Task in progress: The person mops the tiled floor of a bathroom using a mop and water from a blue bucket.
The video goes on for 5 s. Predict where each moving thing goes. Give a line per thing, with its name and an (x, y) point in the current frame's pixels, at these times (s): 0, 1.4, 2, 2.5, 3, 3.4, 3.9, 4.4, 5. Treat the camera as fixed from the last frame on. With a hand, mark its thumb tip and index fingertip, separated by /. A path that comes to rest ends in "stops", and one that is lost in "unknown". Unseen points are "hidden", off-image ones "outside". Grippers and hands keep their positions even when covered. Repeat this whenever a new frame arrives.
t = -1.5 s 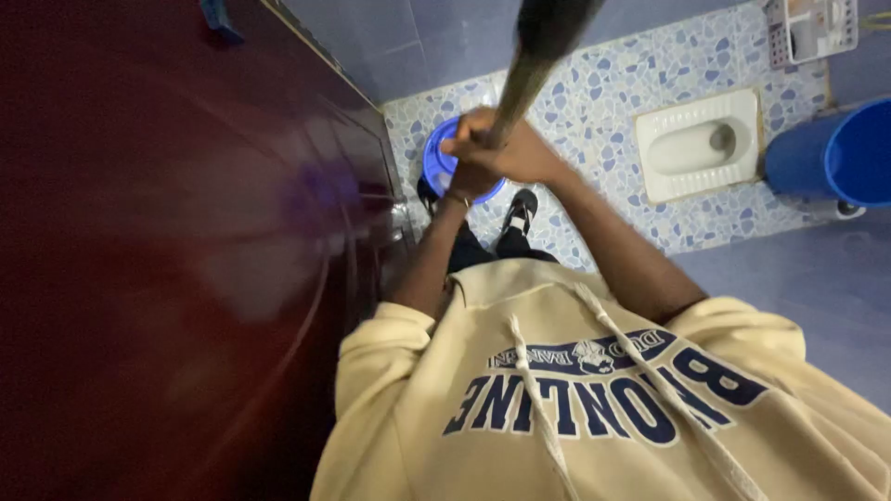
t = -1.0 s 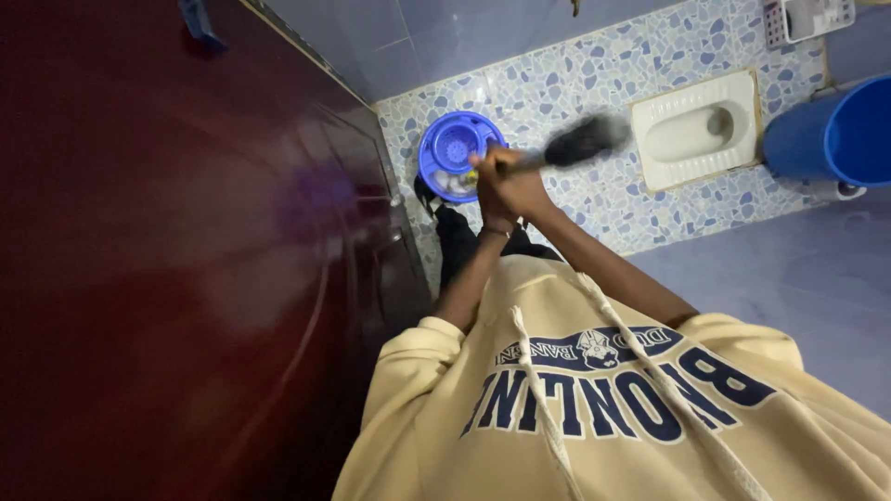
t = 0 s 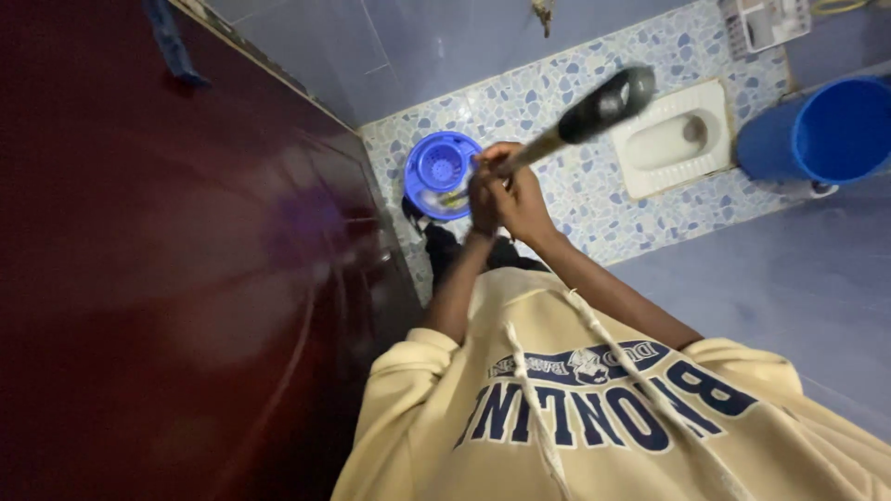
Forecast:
long-handled string mop: (521, 157) (449, 124) (492, 49) (472, 121) (458, 175) (503, 34) (492, 44) (483, 72) (518, 85)
left hand: (503, 174)/(509, 174) (468, 158)/(454, 140) (500, 98)/(491, 87) outside/(523, 11) (510, 39)/(504, 31) (507, 95)/(490, 65) (498, 93)/(490, 69) (484, 107)/(478, 97) (517, 107)/(507, 105)
right hand: (486, 175)/(486, 155) (414, 168)/(439, 180) (439, 53)/(475, 92) unknown

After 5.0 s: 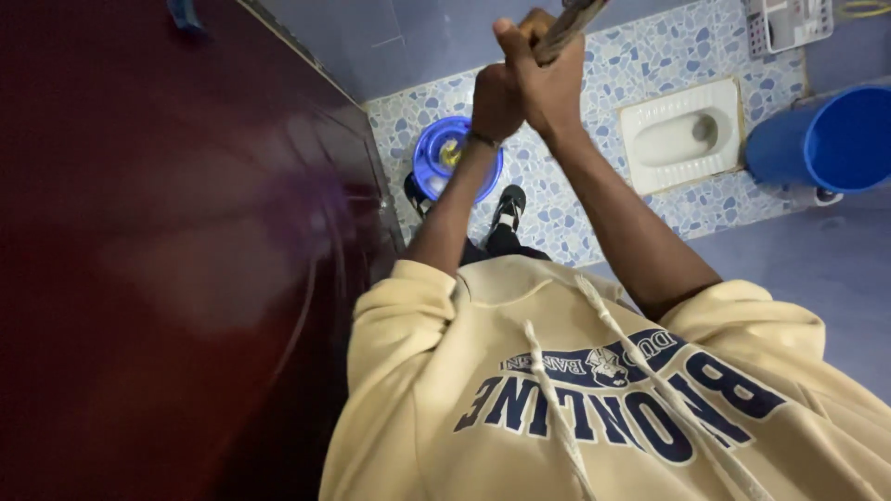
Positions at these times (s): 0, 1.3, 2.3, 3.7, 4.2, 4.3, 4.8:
long-handled string mop: (550, 49) outside (513, 19) outside outside outside outside
left hand: (544, 74)/(534, 72) (522, 33)/(513, 39) (503, 64)/(495, 47) (536, 47)/(523, 12) (514, 55)/(509, 41) (517, 63)/(504, 58) (475, 36)/(461, 49)
right hand: (507, 20)/(522, 62) outside (479, 37)/(490, 54) outside/(514, 16) (452, 15)/(466, 24) (452, 30)/(442, 15) (398, 21)/(451, 34)

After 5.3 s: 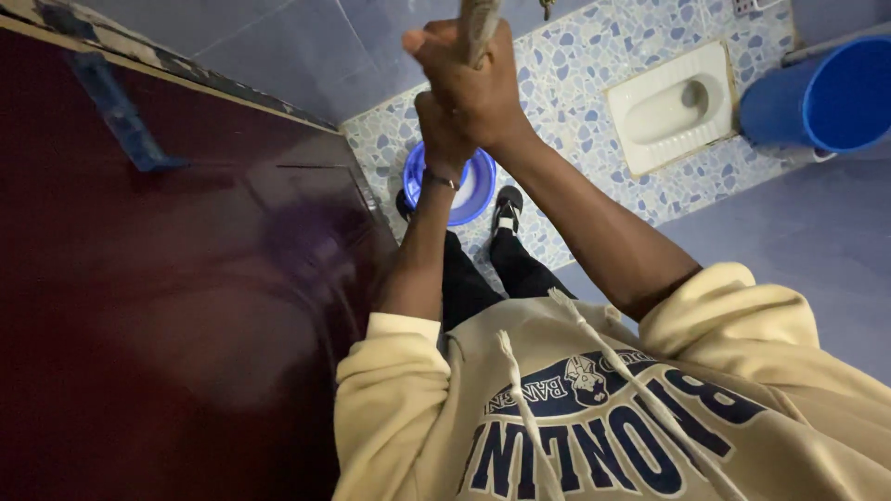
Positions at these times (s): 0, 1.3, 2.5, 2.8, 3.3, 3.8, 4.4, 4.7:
long-handled string mop: (476, 42) (648, 184) (630, 223) (622, 217) (686, 194) (627, 204) (626, 228) (580, 223)
left hand: (491, 94)/(475, 96) (649, 156)/(629, 173) (806, 208)/(778, 205) (763, 193)/(759, 172) (698, 167)/(672, 180) (637, 202)/(620, 183) (581, 206)/(566, 197) (600, 211)/(579, 191)
right hand: (411, 40)/(453, 84) (819, 96)/(782, 140) outside outside outside/(852, 185) (720, 171)/(715, 197) (576, 207)/(572, 225) (608, 220)/(614, 243)

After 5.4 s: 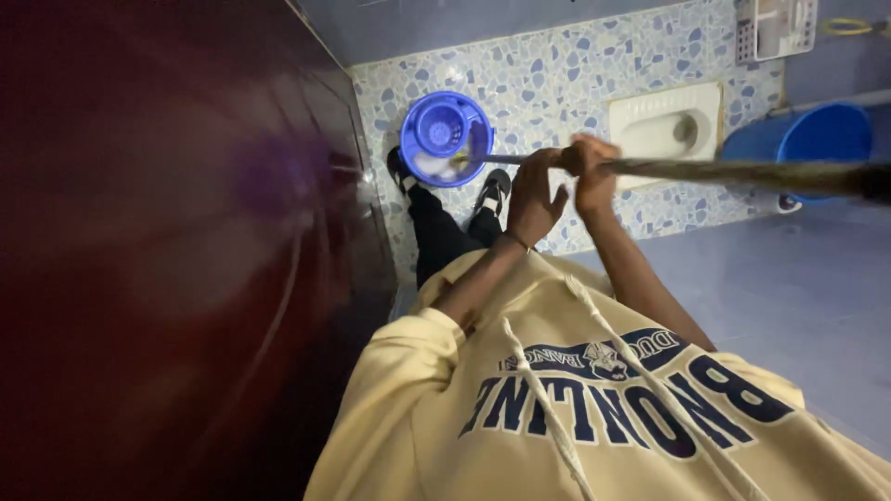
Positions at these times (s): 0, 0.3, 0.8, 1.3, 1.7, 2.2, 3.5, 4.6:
long-handled string mop: (620, 167) (590, 152) (616, 135) (630, 133) (640, 145) (636, 128) (586, 38) (619, 65)
left hand: (565, 183)/(559, 150) (576, 170)/(564, 145) (618, 146)/(605, 135) (630, 137)/(612, 120) (655, 156)/(628, 142) (635, 145)/(614, 140) (580, 36)/(561, 63) (600, 71)/(586, 82)
right hand: (582, 133)/(574, 157) (781, 99)/(729, 135) (875, 114)/(817, 158) (813, 82)/(776, 149) (858, 72)/(812, 130) (848, 70)/(801, 117) outside outside/(716, 26)

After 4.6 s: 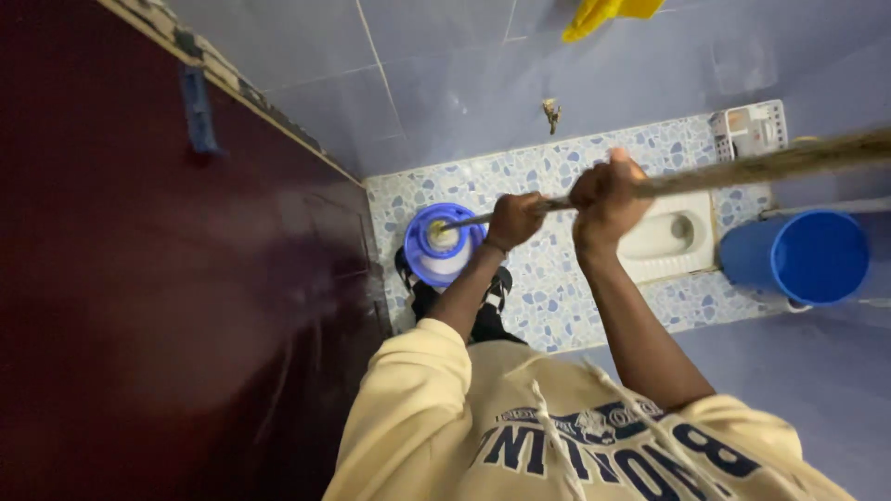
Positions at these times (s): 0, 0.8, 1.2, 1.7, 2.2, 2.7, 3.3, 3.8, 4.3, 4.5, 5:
long-handled string mop: (557, 203) (525, 219) (506, 169) (547, 213) (494, 168) (527, 187) (563, 181) (515, 188) (568, 125) (546, 119) (407, 233)
left hand: (550, 198)/(540, 206) (540, 207)/(539, 196) (524, 184)/(506, 177) (565, 215)/(539, 214) (504, 168)/(504, 179) (531, 194)/(539, 186) (527, 203)/(522, 204) (531, 184)/(524, 187) (529, 178)/(517, 185) (516, 172)/(503, 183) (447, 223)/(450, 232)
right hand: (621, 151)/(617, 189) (559, 219)/(571, 225) (555, 91)/(556, 120) (604, 174)/(596, 193) (513, 97)/(530, 123) (567, 114)/(568, 161) (514, 168)/(532, 203) (527, 123)/(544, 164) (535, 83)/(539, 126) (517, 98)/(519, 130) (476, 262)/(486, 231)

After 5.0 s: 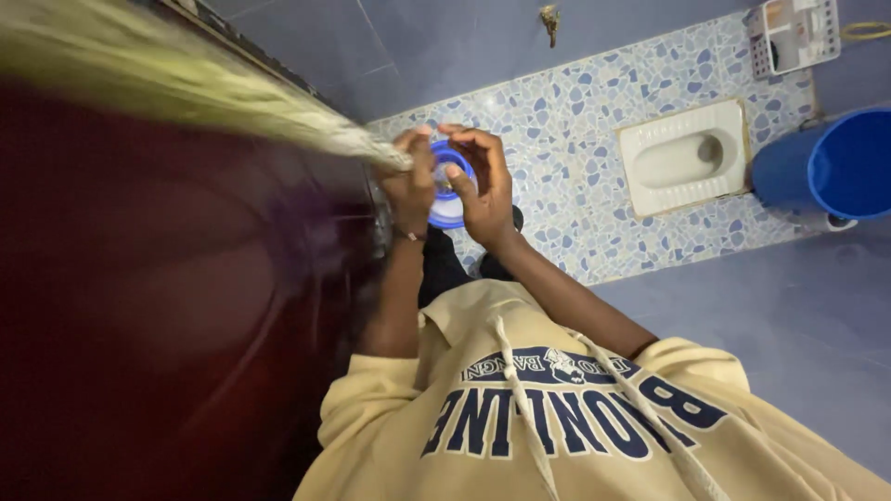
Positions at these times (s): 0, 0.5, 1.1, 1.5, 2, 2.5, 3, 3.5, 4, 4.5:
long-handled string mop: (383, 153) (437, 209) (493, 174) (542, 222) (557, 179) (510, 189) (532, 235) (485, 204) (485, 254) (400, 253)
left hand: (423, 140)/(428, 150) (354, 361)/(353, 301) (485, 147)/(476, 180) (528, 197)/(529, 200) (586, 243)/(558, 237) (480, 200)/(475, 230) (506, 237)/(504, 250) (448, 220)/(450, 224) (440, 252)/(447, 258) (342, 294)/(345, 289)
right hand: (447, 171)/(458, 138) (440, 187)/(435, 181) (498, 187)/(501, 171) (545, 238)/(548, 237) (540, 165)/(550, 163) (502, 188)/(515, 189) (527, 245)/(532, 244) (483, 199)/(500, 207) (500, 251)/(504, 255) (409, 256)/(420, 258)

